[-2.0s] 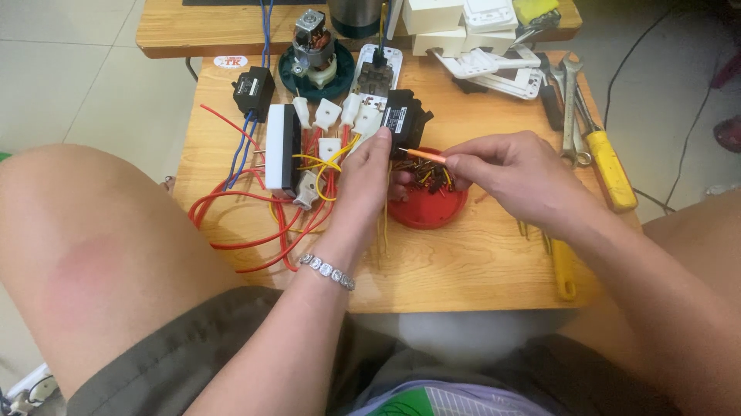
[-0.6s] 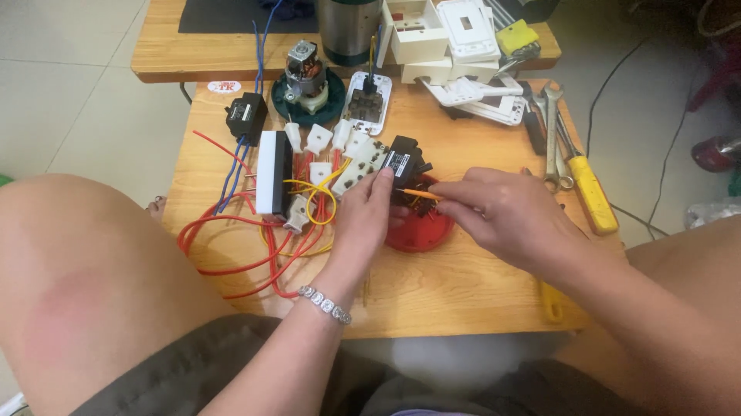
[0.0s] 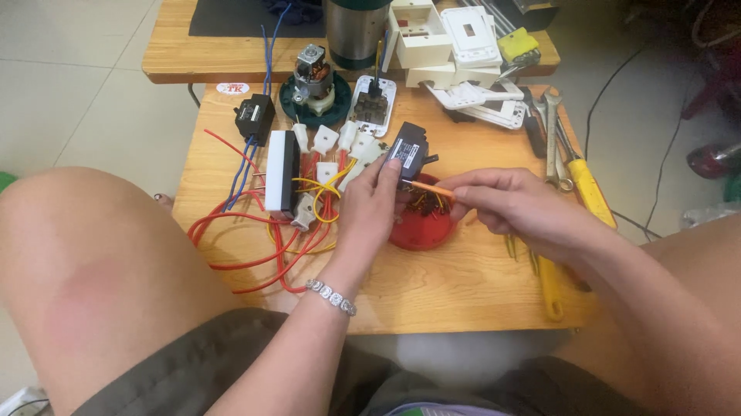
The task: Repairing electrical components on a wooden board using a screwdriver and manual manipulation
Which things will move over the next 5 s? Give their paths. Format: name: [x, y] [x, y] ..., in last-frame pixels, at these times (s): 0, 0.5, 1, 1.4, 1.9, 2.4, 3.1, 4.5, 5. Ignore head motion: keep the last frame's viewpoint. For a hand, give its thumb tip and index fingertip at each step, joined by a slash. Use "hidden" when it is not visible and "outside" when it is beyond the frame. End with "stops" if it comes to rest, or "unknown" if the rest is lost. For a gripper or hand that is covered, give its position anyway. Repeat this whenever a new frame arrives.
small orange screwdriver: [433, 188] [427, 186] [440, 188] [435, 188] [439, 191] [436, 184] [424, 200] [509, 150] [422, 175]
black circuit breaker: [409, 150] [403, 145] [406, 147] [409, 148] [412, 152] [412, 150] [390, 134] [380, 136] [386, 137]
short yellow wire: hidden hidden hidden [377, 269] [381, 267] [392, 248] [410, 251] [404, 220] [398, 225]
left hand: [396, 162]/[395, 156] [388, 157]/[388, 154] [397, 156]/[394, 154] [390, 161]/[391, 161] [392, 159]/[392, 160] [389, 161]/[396, 162] [372, 148]/[395, 154] [359, 151]/[385, 156] [361, 146]/[381, 162]
right hand: [460, 196]/[438, 187] [454, 201]/[438, 193] [453, 213]/[440, 184] [454, 208]/[441, 190] [457, 212]/[445, 198] [456, 205]/[446, 189] [406, 231]/[409, 224] [491, 170]/[496, 177] [440, 190]/[428, 173]

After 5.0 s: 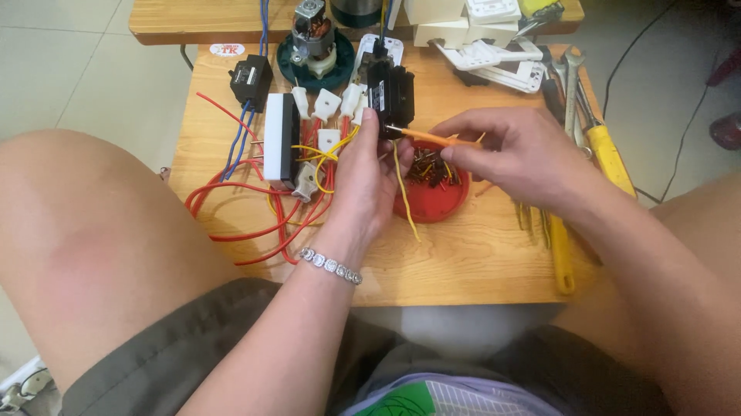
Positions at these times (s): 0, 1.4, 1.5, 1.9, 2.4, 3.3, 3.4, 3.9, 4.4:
small orange screwdriver: [431, 138] [450, 150] [449, 149] [442, 154] [449, 164] stops
black circuit breaker: [391, 98] [406, 103] [405, 102] [420, 104] [425, 116] stops
short yellow wire: [403, 194] [391, 218] [392, 218] [390, 226] [391, 229] stops
left hand: [364, 107]/[386, 127] [390, 118]/[402, 115] [395, 115]/[390, 111] [407, 117]/[399, 109] [412, 129]/[404, 121] stops
right hand: [450, 155]/[437, 136] [457, 176]/[455, 145] [461, 173]/[460, 153] [471, 170]/[461, 172] [469, 182]/[465, 175] [474, 170]/[467, 194] [473, 170]/[464, 192] stops

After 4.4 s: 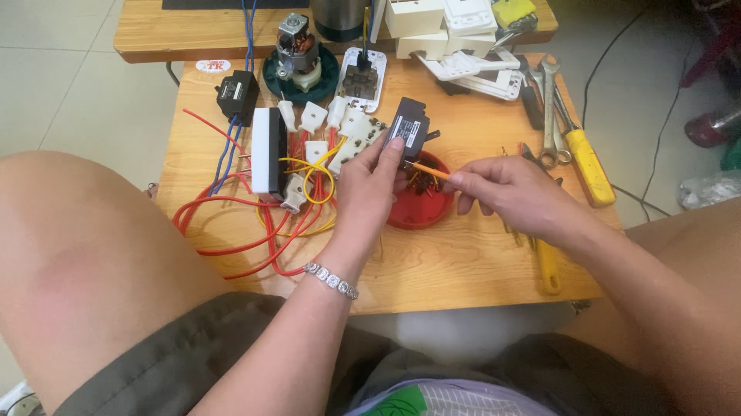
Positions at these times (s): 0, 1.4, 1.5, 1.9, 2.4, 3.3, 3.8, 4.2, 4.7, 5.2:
small orange screwdriver: [432, 171] [430, 170] [438, 172] [431, 171] [430, 171] [417, 152] [416, 151] [417, 153] [416, 154] [425, 164]
black circuit breaker: [409, 127] [409, 129] [408, 126] [410, 128] [412, 127] [373, 111] [388, 114] [391, 116] [387, 116] [407, 125]
short yellow wire: [381, 245] [380, 252] [380, 249] hidden hidden [379, 202] [376, 205] [375, 207] [379, 207] [374, 238]
left hand: [396, 139]/[390, 133] [398, 141]/[390, 135] [396, 139]/[388, 134] [398, 142]/[390, 135] [404, 138]/[396, 127] [341, 110]/[367, 123] [361, 115]/[382, 130] [364, 118]/[383, 130] [357, 117]/[380, 130] [383, 132]/[388, 139]
right hand: [458, 179]/[451, 197] [451, 188]/[446, 173] [452, 189]/[438, 169] [452, 183]/[439, 168] [450, 176]/[434, 179] [444, 160]/[433, 159] [439, 154]/[430, 160] [439, 156]/[434, 173] [439, 156]/[434, 171] [441, 164]/[445, 189]

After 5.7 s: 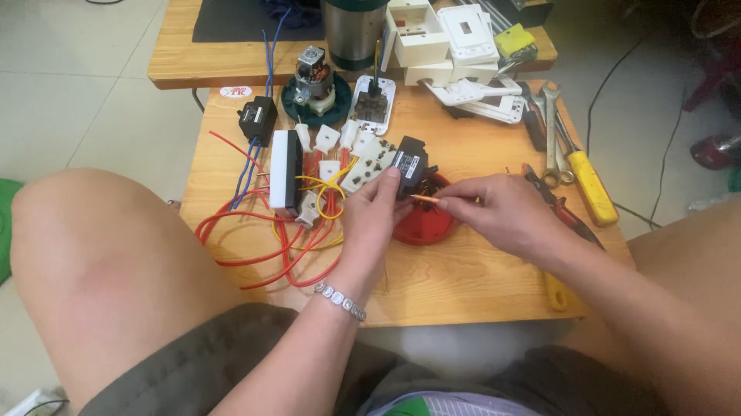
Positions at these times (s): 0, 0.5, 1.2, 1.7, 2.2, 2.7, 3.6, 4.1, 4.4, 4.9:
short yellow wire: [386, 275] [383, 274] [381, 243] [383, 250] [380, 260] [381, 261] [383, 260] [381, 258] stops
right hand: [445, 208]/[437, 199] [443, 207]/[435, 200] [448, 211]/[438, 200] [445, 212]/[434, 201] [448, 210]/[438, 205] [448, 201]/[443, 216] [444, 210]/[443, 222] [443, 203]/[442, 220] [441, 210]/[442, 211] [438, 214]/[432, 213]

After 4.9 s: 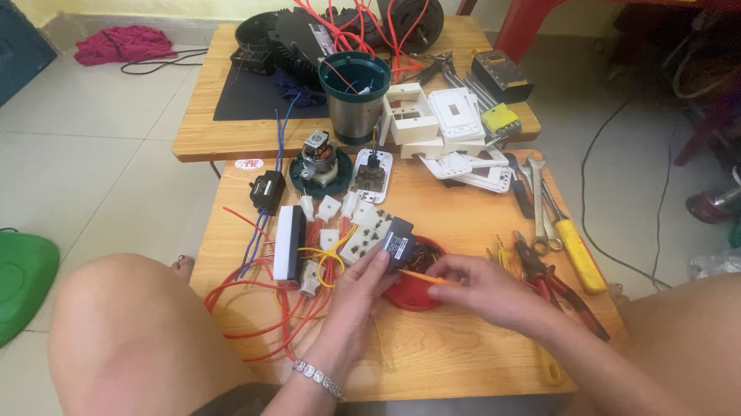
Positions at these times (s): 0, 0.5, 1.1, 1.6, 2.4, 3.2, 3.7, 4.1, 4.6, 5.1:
small orange screwdriver: [428, 278] [419, 280] [421, 282] [473, 278] [459, 249] [516, 199] [515, 203] [474, 222] [459, 242] [456, 218]
black circuit breaker: [398, 244] [403, 247] [378, 228] [363, 221] [413, 251] [485, 213] [493, 216] stops
white multi-outlet socket block: [366, 235] [366, 235] [366, 235] [366, 235] [366, 235] [366, 235] [366, 235] [373, 241] [372, 244] [406, 249]
short yellow wire: [377, 333] [374, 338] [389, 311] hidden hidden hidden hidden hidden hidden hidden
left hand: [384, 256]/[389, 242] [388, 261]/[396, 247] [357, 239]/[382, 236] [339, 228]/[365, 228] [407, 258]/[405, 247] [414, 256]/[405, 243] [405, 264]/[401, 245] [386, 274]/[359, 241] [375, 263]/[349, 244] [404, 280]/[379, 238]
right hand: [434, 290]/[429, 285] [434, 286]/[427, 295] [412, 306]/[410, 311] [450, 296]/[457, 289] [436, 263]/[441, 253] [484, 223]/[512, 230] [493, 217]/[519, 222] [460, 243]/[468, 238] [446, 263]/[452, 259] [442, 226]/[448, 248]

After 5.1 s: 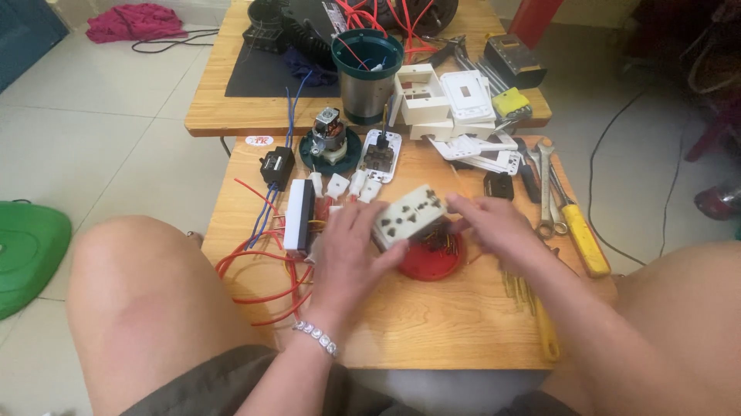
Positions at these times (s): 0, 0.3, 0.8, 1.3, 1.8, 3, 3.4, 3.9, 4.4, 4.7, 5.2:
small orange screwdriver: [461, 191] [458, 196] [430, 214] [417, 222] [419, 215] [430, 222] [434, 222] [436, 226] [435, 226] [437, 220] [427, 241]
white multi-outlet socket block: [410, 216] [408, 222] [370, 211] [373, 218] [377, 216] [384, 219] [383, 218] [386, 219] [388, 220] [383, 213] [364, 209]
left hand: [406, 247]/[384, 205] [414, 259]/[390, 199] [388, 221]/[361, 200] [387, 230]/[364, 211] [397, 232]/[375, 212] [400, 237]/[381, 213] [403, 240]/[384, 217] [404, 238]/[386, 216] [403, 240]/[385, 216] [400, 234]/[382, 206] [381, 223]/[359, 203]
right hand: [446, 198]/[451, 222] [431, 204]/[433, 205] [430, 226]/[424, 211] [435, 231]/[424, 225] [438, 221]/[425, 220] [443, 238]/[439, 220] [442, 239]/[442, 223] [448, 224]/[443, 244] [454, 226]/[445, 238] [451, 238]/[446, 220] [425, 258]/[419, 236]

